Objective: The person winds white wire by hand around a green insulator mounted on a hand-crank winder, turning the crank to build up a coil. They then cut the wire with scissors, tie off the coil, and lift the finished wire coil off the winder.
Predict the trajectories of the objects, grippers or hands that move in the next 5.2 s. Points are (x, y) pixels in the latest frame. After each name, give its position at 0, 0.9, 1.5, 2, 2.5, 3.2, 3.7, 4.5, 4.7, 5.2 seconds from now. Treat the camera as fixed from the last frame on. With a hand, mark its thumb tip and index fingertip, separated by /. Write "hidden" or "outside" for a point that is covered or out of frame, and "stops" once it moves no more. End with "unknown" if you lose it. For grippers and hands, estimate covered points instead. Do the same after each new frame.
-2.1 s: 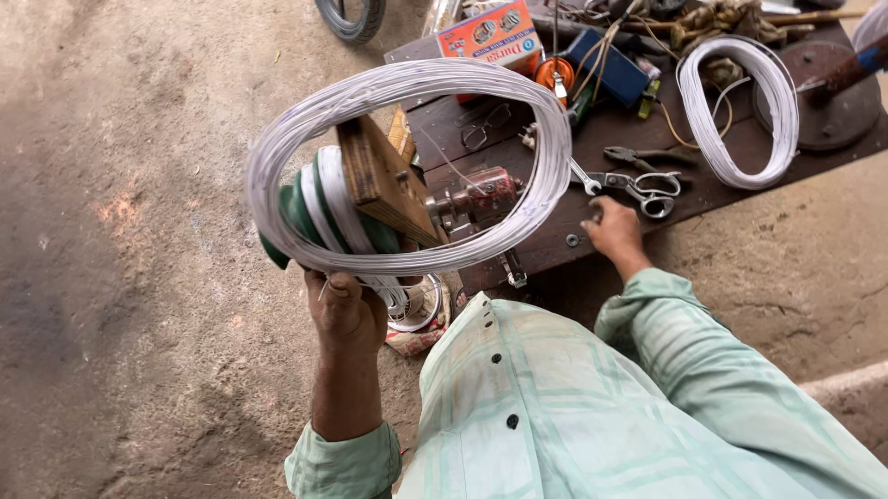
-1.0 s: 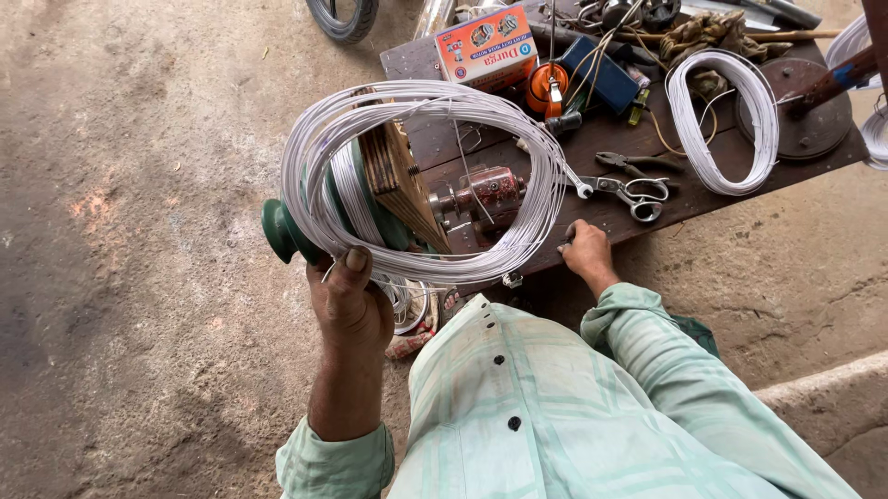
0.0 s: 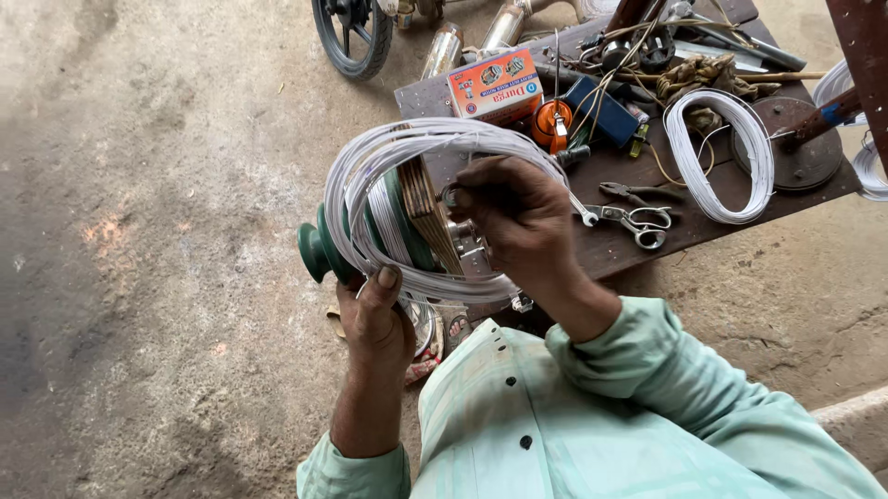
large white wire coil: (444, 208) (412, 223) (391, 226) (446, 205) (455, 203) stops
left hand: (388, 275)/(371, 230) (353, 285)/(358, 249) (323, 286)/(326, 241) (386, 261)/(368, 223) (401, 254)/(392, 219) (401, 253)/(395, 222) (397, 251)/(390, 223) (389, 253)/(372, 215) (394, 256)/(379, 219) (394, 257)/(388, 219)
right hand: (468, 204)/(468, 188) (631, 197)/(634, 189) (571, 224)/(587, 221) (614, 188)/(619, 178) (458, 198)/(453, 176) (468, 161)/(457, 191) (476, 170)/(463, 204) (448, 183)/(437, 199) (453, 178)/(449, 196) (453, 184)/(454, 196)

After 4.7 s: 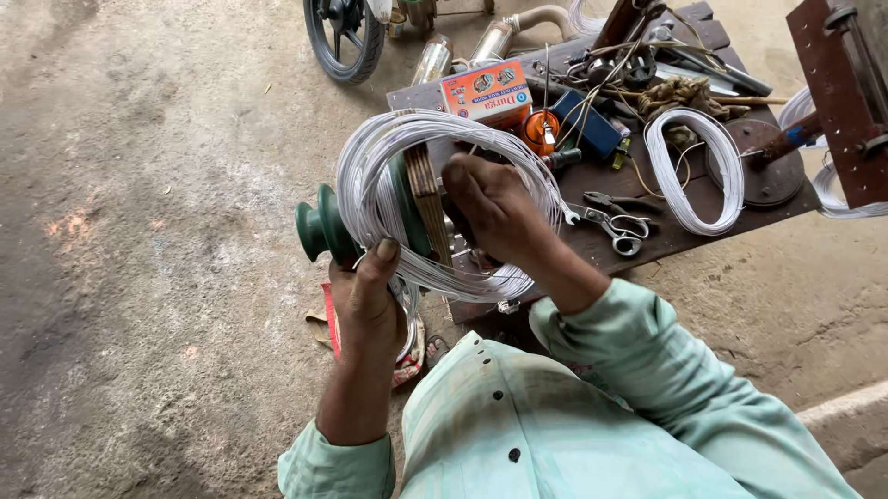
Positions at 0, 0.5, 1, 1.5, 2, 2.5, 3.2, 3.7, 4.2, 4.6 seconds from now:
large white wire coil: (447, 205) (448, 205) (445, 207) (452, 190) (516, 134) (529, 148) (580, 169) (623, 236) (487, 333) (546, 300)
smaller white wire coil: hidden hidden hidden (388, 278) (397, 240) (410, 242) (319, 238) (267, 403) (548, 350) (643, 316)
left hand: (387, 248)/(372, 212) (388, 249)/(381, 212) (391, 251)/(387, 218) (390, 299)/(407, 261) (409, 239)/(397, 214) (405, 226)/(414, 218) (329, 177)/(339, 183) (363, 283)/(384, 302) (538, 253)/(544, 297) (612, 242)/(602, 282)
right hand: (449, 173)/(443, 192) (449, 178)/(449, 191) (467, 212)/(466, 220) (464, 299)/(463, 286) (500, 261)/(518, 258) (506, 276)/(523, 269) (526, 301)/(529, 298) (574, 394)/(574, 378) outside/(593, 456) (586, 426)/(593, 405)

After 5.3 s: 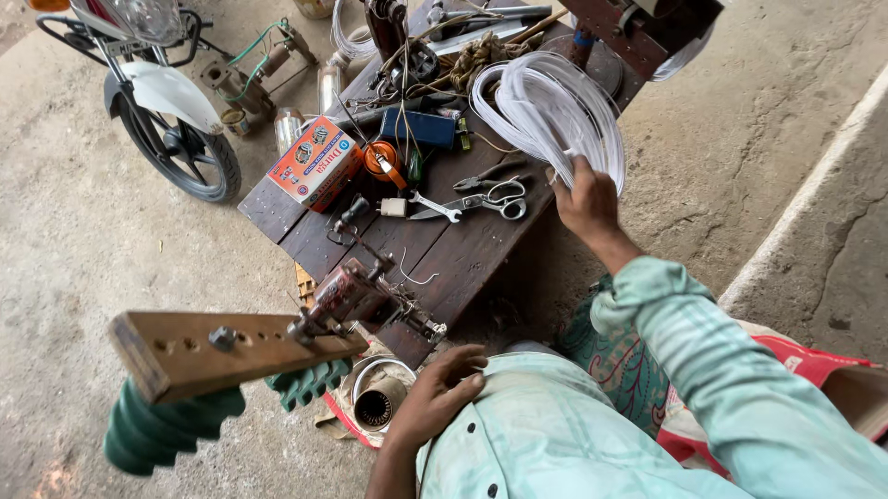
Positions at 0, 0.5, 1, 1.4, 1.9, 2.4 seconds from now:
large white wire coil: (549, 118) (525, 118) (529, 117) (531, 105) stops
left hand: (482, 381)/(482, 351) (449, 375)/(448, 350) (460, 360)/(451, 340) (458, 391)/(455, 376) (403, 413)/(391, 403) (359, 386)/(284, 386)
right hand: (546, 170)/(564, 166) (505, 147)/(521, 142) (518, 151)/(531, 141) (502, 178)/(509, 152) (432, 288)/(427, 271) (447, 216)/(453, 194)

